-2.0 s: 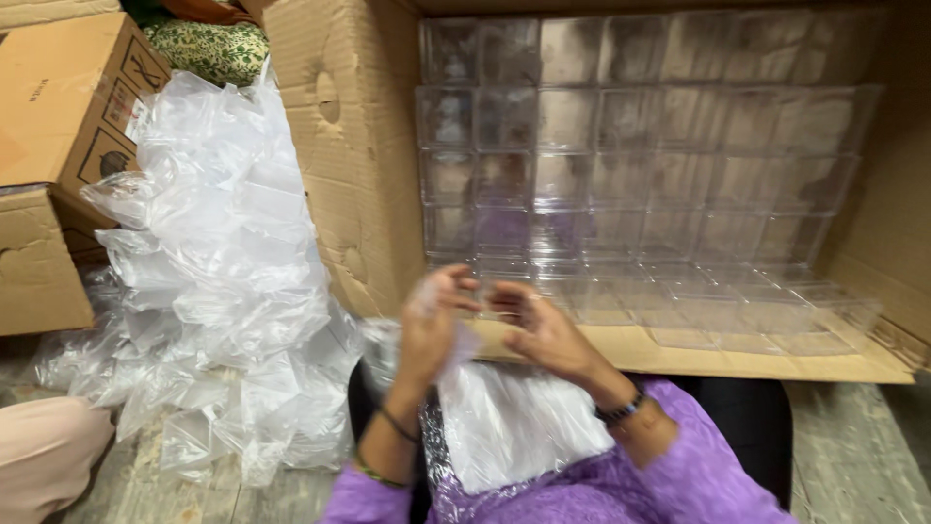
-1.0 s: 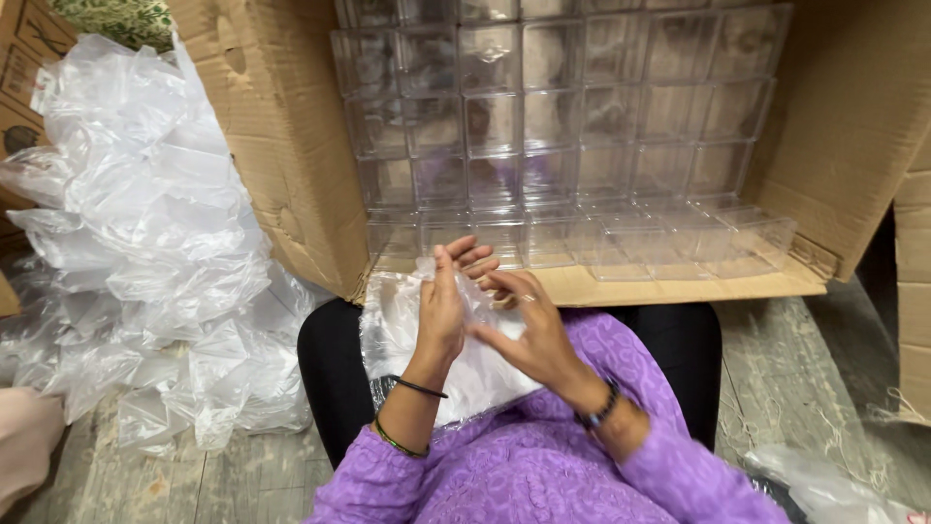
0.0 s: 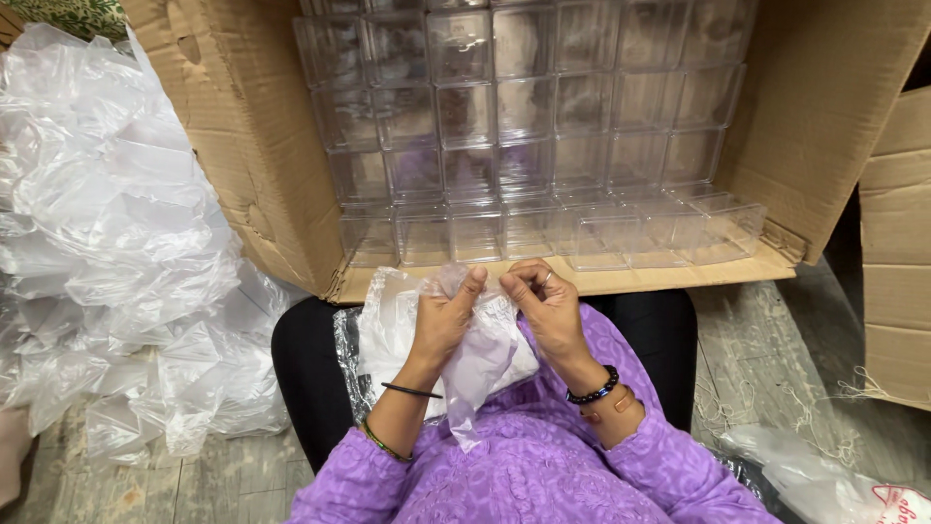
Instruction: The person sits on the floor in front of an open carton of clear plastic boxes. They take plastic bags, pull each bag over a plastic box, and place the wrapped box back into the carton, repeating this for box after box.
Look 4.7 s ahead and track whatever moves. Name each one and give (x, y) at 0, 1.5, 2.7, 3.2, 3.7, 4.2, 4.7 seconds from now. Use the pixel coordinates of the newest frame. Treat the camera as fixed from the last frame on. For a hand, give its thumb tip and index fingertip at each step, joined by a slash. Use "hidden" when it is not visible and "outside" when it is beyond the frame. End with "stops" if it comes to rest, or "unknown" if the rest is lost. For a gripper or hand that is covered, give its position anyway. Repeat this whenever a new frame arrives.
thin clear plastic bag: (477, 342) (509, 303) hidden hidden hidden hidden hidden
thin clear plastic bag: hidden hidden hidden (526, 262) (348, 306) (428, 301) (418, 314)
clear plastic box: (599, 239) (524, 290) hidden hidden hidden hidden hidden
clear plastic box: (656, 236) (656, 236) (656, 236) (644, 242) (455, 253) stops
clear plastic box: (711, 231) (711, 231) (711, 231) (702, 236) (510, 246) stops
left hand: (478, 270)/(478, 293) (500, 289)/(511, 301) unknown
right hand: (509, 281)/(509, 288) (548, 251)/(545, 250) (640, 265)/(646, 265) (684, 247)/(744, 206) (509, 266)/(541, 214) (465, 317)/(476, 311) (462, 306)/(459, 301)

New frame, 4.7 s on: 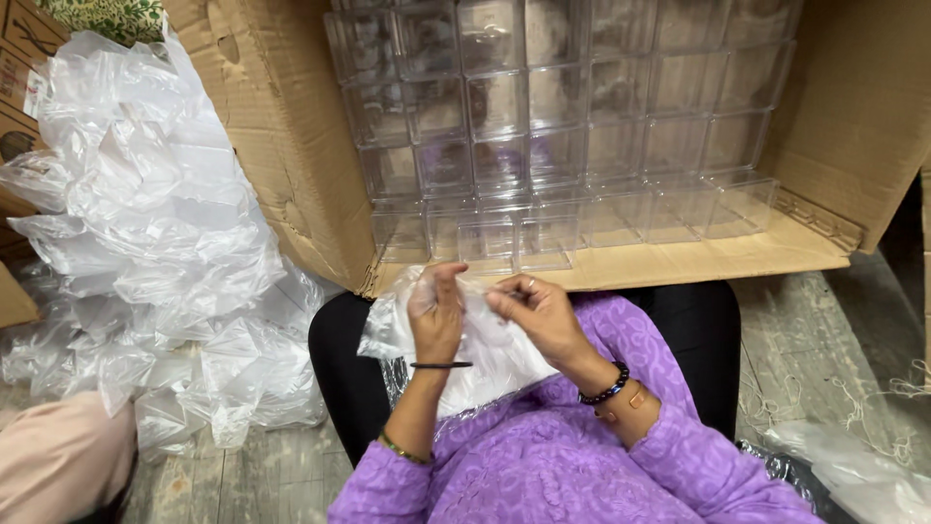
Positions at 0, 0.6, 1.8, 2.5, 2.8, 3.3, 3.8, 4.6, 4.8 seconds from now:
thin clear plastic bag: (451, 309) (480, 318) (461, 275) (459, 350) (366, 254) (163, 119) hidden hidden hidden
thin clear plastic bag: hidden hidden hidden (343, 364) (359, 345) (386, 315) (412, 284) (459, 290) (467, 289)
clear plastic box: (487, 245) (487, 245) (480, 258) (451, 337) (364, 242) (163, 119) hidden hidden hidden
left hand: (449, 273)/(463, 269) (477, 285)/(476, 288) (437, 236)/(451, 237) (414, 342)/(438, 332) (300, 259)/(335, 241) (215, 114)/(207, 129) (357, 233)/(393, 203) (474, 276)/(470, 284) (474, 280)/(477, 292)
right hand: (496, 300)/(491, 295) (519, 289)/(514, 287) (512, 242)/(515, 253) (401, 271)/(407, 277) (395, 262)/(405, 264) (490, 262)/(493, 262) (431, 315)/(431, 292) (516, 274)/(512, 272) (518, 274)/(515, 278)

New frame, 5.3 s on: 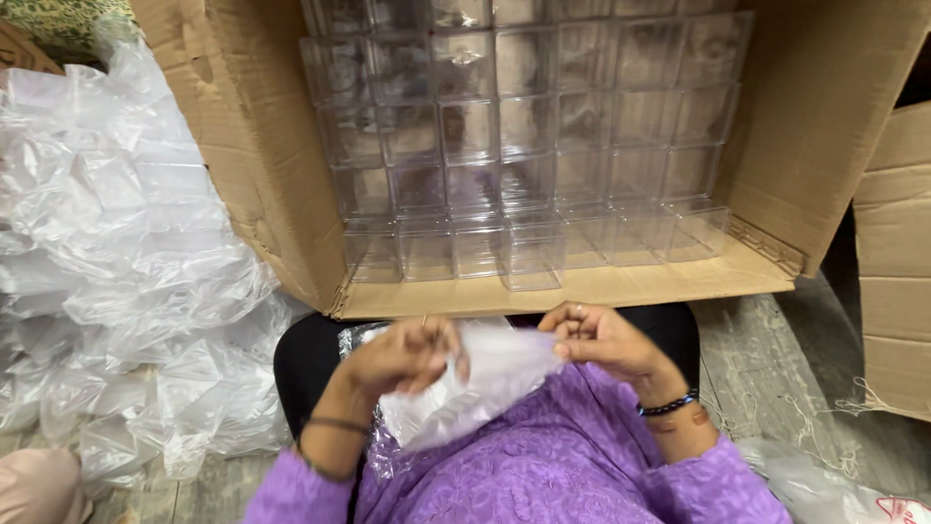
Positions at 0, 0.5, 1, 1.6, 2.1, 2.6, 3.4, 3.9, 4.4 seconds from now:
packet of plastic bags: (429, 400) (429, 400) (429, 400) (429, 400) (429, 400) (429, 400) (429, 400) (429, 400) (392, 390)
thin clear plastic bag: (480, 376) (537, 296) (523, 335) (120, 116) hidden hidden hidden hidden hidden
clear plastic box: (532, 259) (533, 271) (502, 324) (120, 116) hidden hidden hidden hidden hidden
row of clear plastic boxes: (524, 63) (524, 63) (524, 63) (524, 63) (524, 63) (515, 75) (550, 256) stops
left hand: (444, 350)/(452, 352) (496, 249)/(502, 257) (471, 318)/(491, 321) (109, 116)/(166, 162) (367, 112)/(299, 87) (368, 97)/(287, 96) (398, 287)/(337, 275) (377, 289)/(313, 276) (312, 388)/(307, 396)
right hand: (558, 327)/(548, 317) (561, 250)/(560, 264) (486, 275)/(478, 279) (503, 289)/(504, 296) (678, 128)/(711, 115) (655, 79)/(737, 30) (688, 272)/(745, 220) (678, 269)/(749, 227) (429, 421)/(419, 407)

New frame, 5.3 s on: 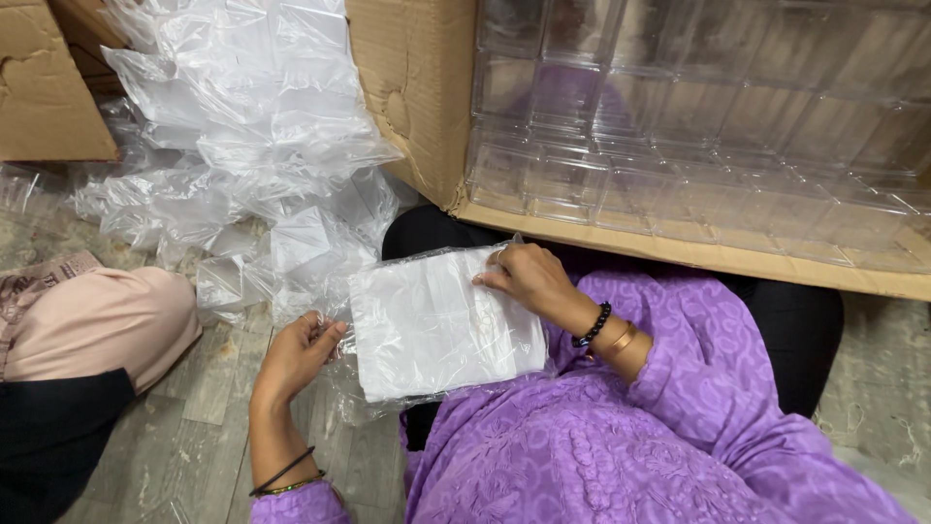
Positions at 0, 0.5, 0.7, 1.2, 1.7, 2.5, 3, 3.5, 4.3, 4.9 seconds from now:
packet of plastic bags: (441, 323) (444, 321) (444, 324) (447, 324) (455, 320) (447, 328) (452, 336) (457, 328) (341, 409) (341, 409)
bunch of white plastic bags: hidden hidden hidden hidden hidden (465, 308) (469, 305) (711, 242) (614, 285) (427, 272)
left hand: (344, 325)/(339, 336) (351, 324)/(350, 331) (352, 323)/(350, 331) (353, 323)/(350, 332) (358, 319)/(354, 327) (348, 326)/(345, 333) (401, 297)/(368, 261) (501, 317)/(439, 245) (450, 310)/(409, 232) (422, 286)/(429, 284)
right hand: (478, 284)/(491, 271) (485, 271)/(495, 264) (491, 270)/(497, 266) (497, 271)/(501, 261) (499, 269)/(503, 265) (522, 285)/(522, 280) (524, 280)/(519, 282) (854, 196)/(816, 194) (618, 244)/(600, 240) (469, 251)/(477, 204)

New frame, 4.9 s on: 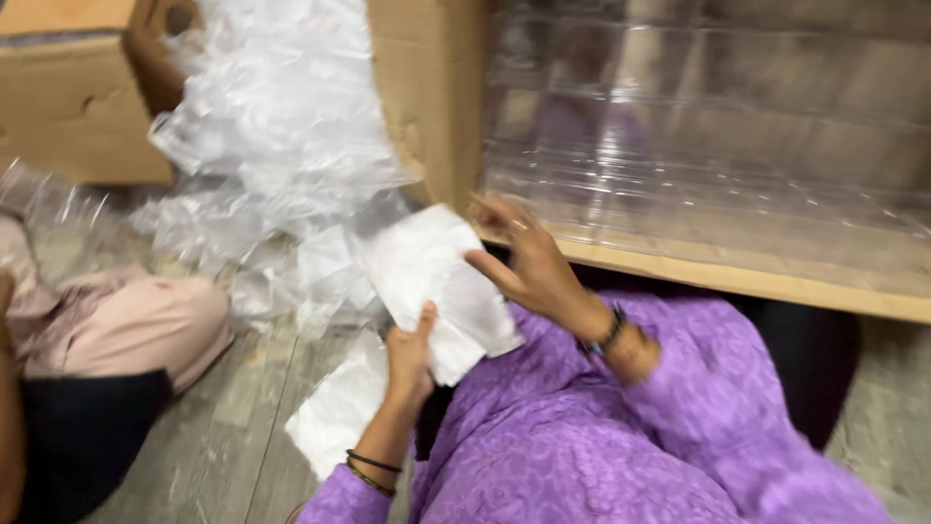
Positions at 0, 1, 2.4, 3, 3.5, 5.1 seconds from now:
bunch of white plastic bags: (441, 288) (452, 282) (516, 338) (609, 316) (575, 374) (541, 278)
left hand: (436, 301)/(443, 300) (467, 312)/(460, 304) (545, 327)/(543, 326) (439, 335)/(433, 355) (581, 355)/(575, 354) (476, 229)/(497, 211)
right hand: (475, 266)/(483, 223) (477, 336)/(479, 303) (563, 313)/(567, 312) (709, 330)/(695, 322) (675, 354)/(682, 347) (587, 325)/(572, 334)

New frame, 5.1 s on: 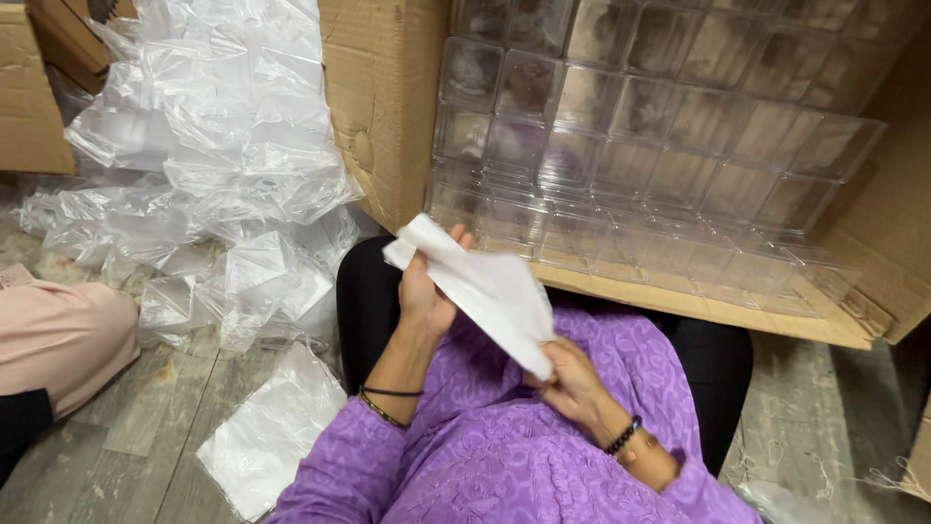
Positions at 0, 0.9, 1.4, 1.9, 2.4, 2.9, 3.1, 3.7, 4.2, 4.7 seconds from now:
bunch of white plastic bags: (483, 294) (455, 295) (454, 304) (455, 303) (465, 285) (467, 294) (469, 283) (472, 287) (474, 313) (475, 321)
left hand: (421, 243)/(443, 227) (405, 239)/(428, 229) (413, 247)/(433, 236) (419, 256)/(433, 240) (457, 243)/(448, 223) (448, 253)/(458, 254) (461, 256)/(465, 242) (454, 256)/(453, 246) (480, 279)/(461, 274) (483, 285)/(461, 287)

